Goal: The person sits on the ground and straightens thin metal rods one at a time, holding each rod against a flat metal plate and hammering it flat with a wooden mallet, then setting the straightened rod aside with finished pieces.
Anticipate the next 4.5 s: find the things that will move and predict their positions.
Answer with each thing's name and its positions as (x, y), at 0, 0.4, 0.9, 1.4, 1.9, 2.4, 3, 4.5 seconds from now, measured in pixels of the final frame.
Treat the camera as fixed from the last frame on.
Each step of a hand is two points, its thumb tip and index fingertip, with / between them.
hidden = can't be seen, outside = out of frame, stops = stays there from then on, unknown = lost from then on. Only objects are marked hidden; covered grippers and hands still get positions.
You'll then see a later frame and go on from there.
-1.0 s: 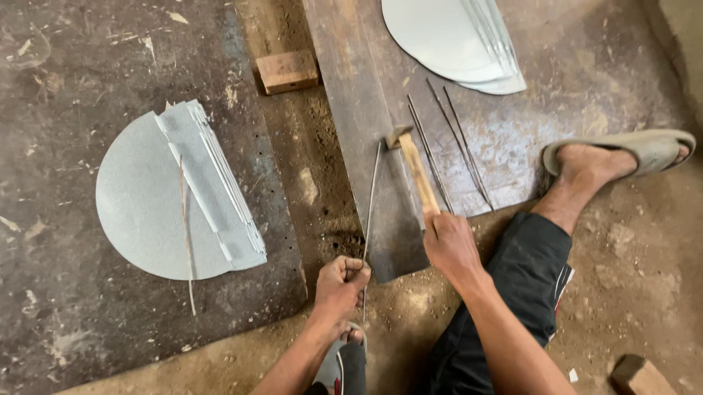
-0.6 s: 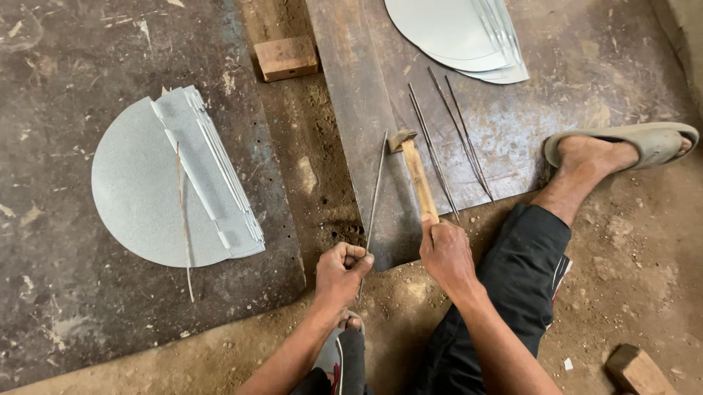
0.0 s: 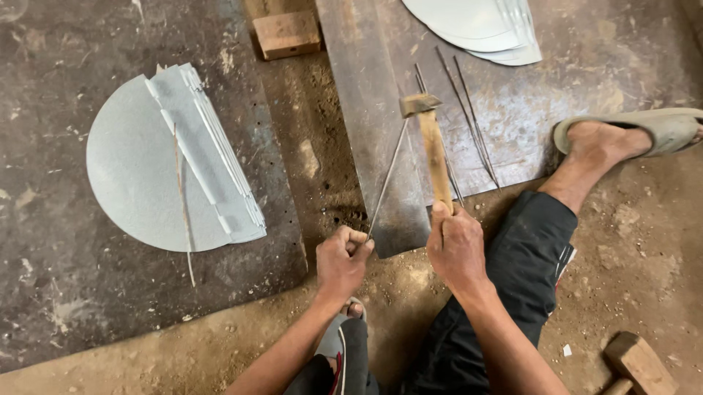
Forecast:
small hammer with wooden handle: (435, 157) (425, 171) (428, 189) (431, 218) (428, 251) (418, 254) (419, 255) (417, 191)
thin metal rod: (381, 197) (379, 196) (377, 197) (378, 193) (371, 195) (391, 187) (383, 168) (375, 211)
left hand: (370, 243)/(362, 241) (372, 244)/(364, 242) (371, 245)/(364, 243) (371, 246)/(363, 244) (364, 245)/(360, 226) (400, 189)/(405, 180) (391, 166)/(391, 163) (373, 251)/(371, 253)
right hand: (435, 204)/(439, 232) (433, 211)/(444, 241) (434, 232)/(440, 253) (437, 262)/(438, 271) (437, 291)/(441, 304) (423, 289)/(427, 311) (423, 290)/(429, 313) (430, 237)/(434, 249)

